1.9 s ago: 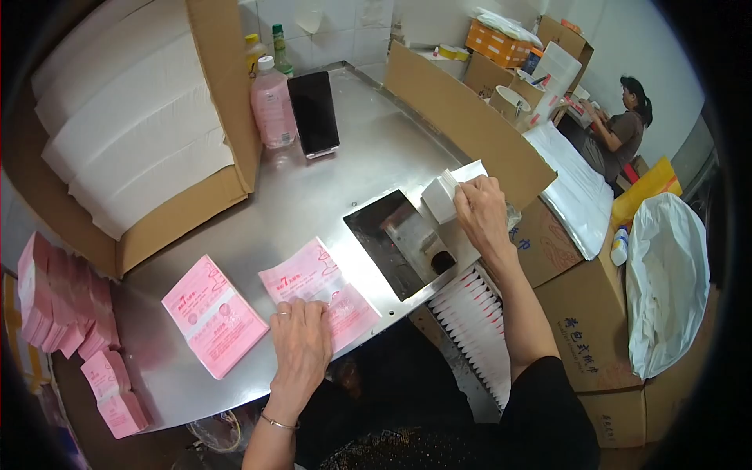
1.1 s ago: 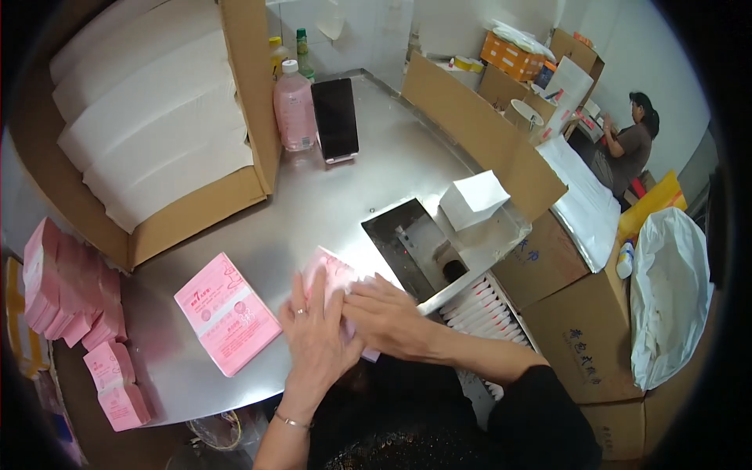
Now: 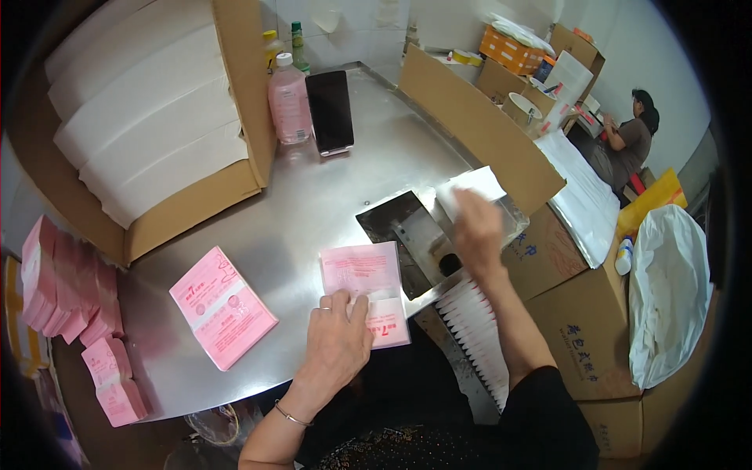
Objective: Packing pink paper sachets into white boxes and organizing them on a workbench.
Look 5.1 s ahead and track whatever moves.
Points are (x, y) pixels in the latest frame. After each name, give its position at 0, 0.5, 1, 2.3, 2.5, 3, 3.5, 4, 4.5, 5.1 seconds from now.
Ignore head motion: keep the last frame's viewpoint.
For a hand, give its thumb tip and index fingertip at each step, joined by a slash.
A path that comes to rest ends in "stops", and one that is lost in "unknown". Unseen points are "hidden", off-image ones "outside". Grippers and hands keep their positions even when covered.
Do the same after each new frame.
pink printed sachet: (364, 294) (388, 244) (429, 246) hidden hidden hidden hidden hidden hidden hidden
pink printed sachet: (223, 308) (223, 308) (226, 305) (356, 289) (358, 288) (351, 291) (343, 287) (353, 287) (367, 296) (400, 249)
folded white tissues: hidden hidden (475, 181) (360, 286) (371, 293) (363, 299) (344, 321) hidden hidden hidden
folded white tissues: hidden hidden hidden hidden hidden hidden hidden (474, 180) (373, 275) hidden
left hand: (368, 327)/(364, 300) (330, 338)/(328, 298) (220, 336)/(217, 318) (354, 314)/(348, 288) (376, 323)/(364, 291) (367, 326)/(347, 270) (358, 317)/(320, 267) (372, 322)/(338, 299) (360, 328)/(351, 297) (285, 344)/(283, 329)
right hand: (456, 215)/(454, 194) (387, 242)/(387, 236) (460, 192)/(468, 196) (447, 201)/(454, 180) (459, 197)/(464, 197) (402, 309)/(376, 296) (357, 324)/(351, 318) (461, 193)/(466, 199) (393, 297)/(379, 282) (412, 253)/(407, 246)

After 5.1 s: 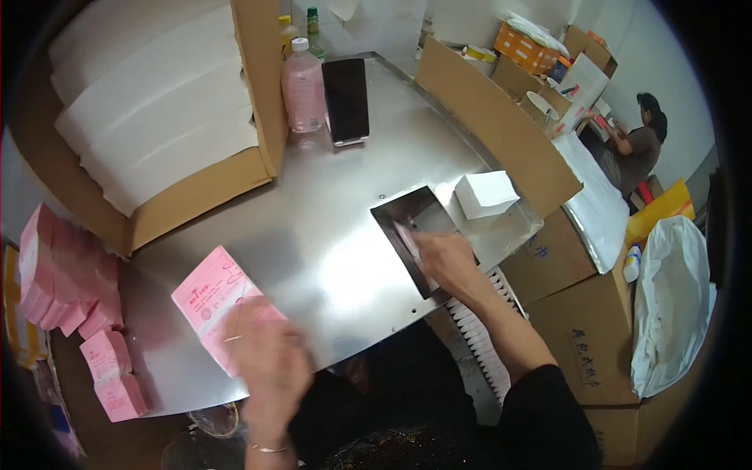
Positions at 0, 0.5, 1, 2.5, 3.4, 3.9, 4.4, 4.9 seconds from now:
pink printed sachet: (410, 244) (443, 249) hidden hidden hidden hidden hidden hidden
pink printed sachet: (226, 305) (311, 291) (356, 294) (364, 287) (439, 242) hidden hidden hidden
pink printed sachet: hidden (225, 313) (225, 313) (225, 313) (230, 305) (352, 281) (353, 285) (372, 291)
folded white tissues: hidden hidden hidden hidden (490, 186) (360, 320) (341, 282) hidden
left hand: (290, 343)/(289, 328) (317, 329)/(321, 314) (362, 318)/(358, 310) (352, 328)/(343, 278) (231, 338)/(231, 324) (355, 336)/(337, 288) (364, 314)/(348, 280) (365, 316)/(359, 290)
right hand: (422, 249)/(418, 241) (479, 192)/(482, 189) (487, 196)/(485, 178) (368, 339)/(355, 315) (476, 198)/(480, 197) (370, 342)/(356, 326) (476, 206)/(483, 193) (479, 217)/(477, 194)

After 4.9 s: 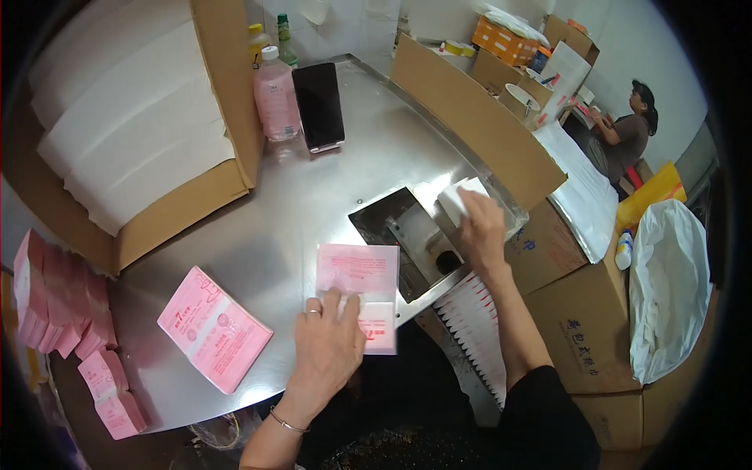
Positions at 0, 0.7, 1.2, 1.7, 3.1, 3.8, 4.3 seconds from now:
pink printed sachet: (357, 297) (394, 246) (426, 248) hidden hidden hidden hidden
pink printed sachet: (214, 329) (214, 329) (211, 311) (340, 288) (345, 256) (416, 243) (416, 243)
pink printed sachet: hidden hidden hidden (216, 316) (216, 316) (202, 313) (323, 299)
folded white tissues: hidden hidden hidden hidden (474, 210) (467, 203) (447, 216)
left hand: (352, 322)/(345, 297) (294, 359)/(292, 339) (218, 336)/(208, 325) (362, 334)/(331, 288) (347, 331)/(330, 279) (202, 344)/(191, 327) (329, 325)/(327, 319)
right hand: (463, 216)/(459, 193) (411, 255)/(413, 255) (458, 205)/(459, 200) (358, 309)/(354, 292) (347, 257)/(345, 241) (443, 235)/(456, 210) (449, 220)/(441, 210)

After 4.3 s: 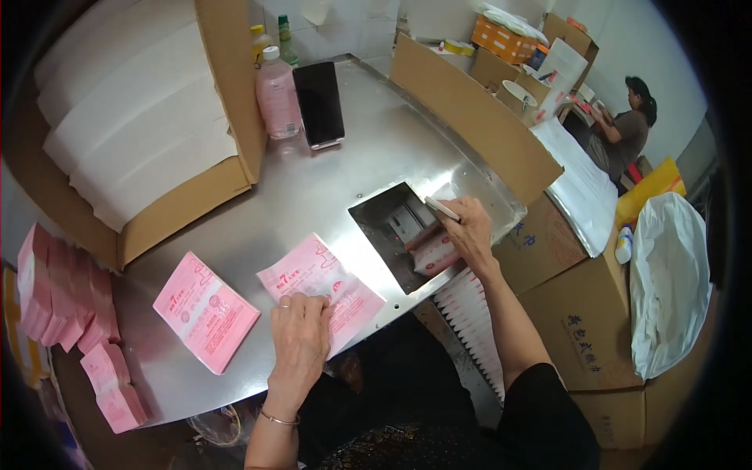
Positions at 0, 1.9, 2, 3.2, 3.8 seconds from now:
pink printed sachet: (320, 291) (222, 313) stops
folded white tissues: (443, 209) (472, 202) stops
stack of white tissues: hidden (175, 49) (175, 50) (351, 152) (376, 138)
stack of white tissues: hidden (149, 79) (149, 80) (317, 179) (321, 176)
stack of white tissues: hidden (111, 107) (111, 107) (271, 199) (270, 197)
stack of white tissues: hidden (78, 134) (78, 134) (225, 223) (218, 223)
left hand: (326, 318)/(323, 311) (92, 138)/(60, 126) (92, 139)/(60, 126) (241, 234)/(187, 198) (211, 229)/(179, 209)
right hand: (445, 214)/(438, 204) (173, 81)/(190, 30) (173, 80)/(190, 30) (354, 180)/(371, 132) (378, 178)/(390, 148)

